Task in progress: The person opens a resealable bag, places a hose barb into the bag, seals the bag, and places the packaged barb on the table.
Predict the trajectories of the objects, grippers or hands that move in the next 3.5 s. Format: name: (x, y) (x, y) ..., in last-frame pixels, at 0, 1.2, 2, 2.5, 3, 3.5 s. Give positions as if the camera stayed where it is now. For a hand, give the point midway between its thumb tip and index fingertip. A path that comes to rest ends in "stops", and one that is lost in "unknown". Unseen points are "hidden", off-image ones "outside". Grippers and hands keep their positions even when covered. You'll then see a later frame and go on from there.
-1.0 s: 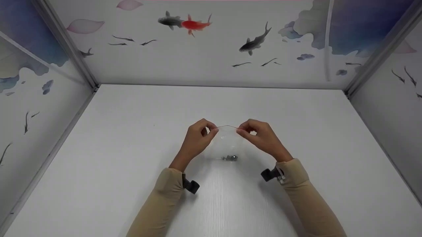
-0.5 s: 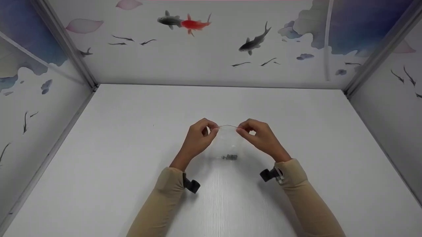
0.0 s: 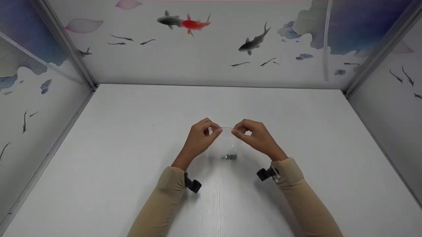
clear resealable bag containing a metal hose barb: (225, 144) (225, 144) (226, 143) (231, 154) (229, 147) (228, 145)
left hand: (225, 131) (226, 132) (221, 133) (223, 138) (221, 129) (218, 125)
right hand: (236, 134) (232, 132) (243, 132) (248, 139) (246, 132) (244, 126)

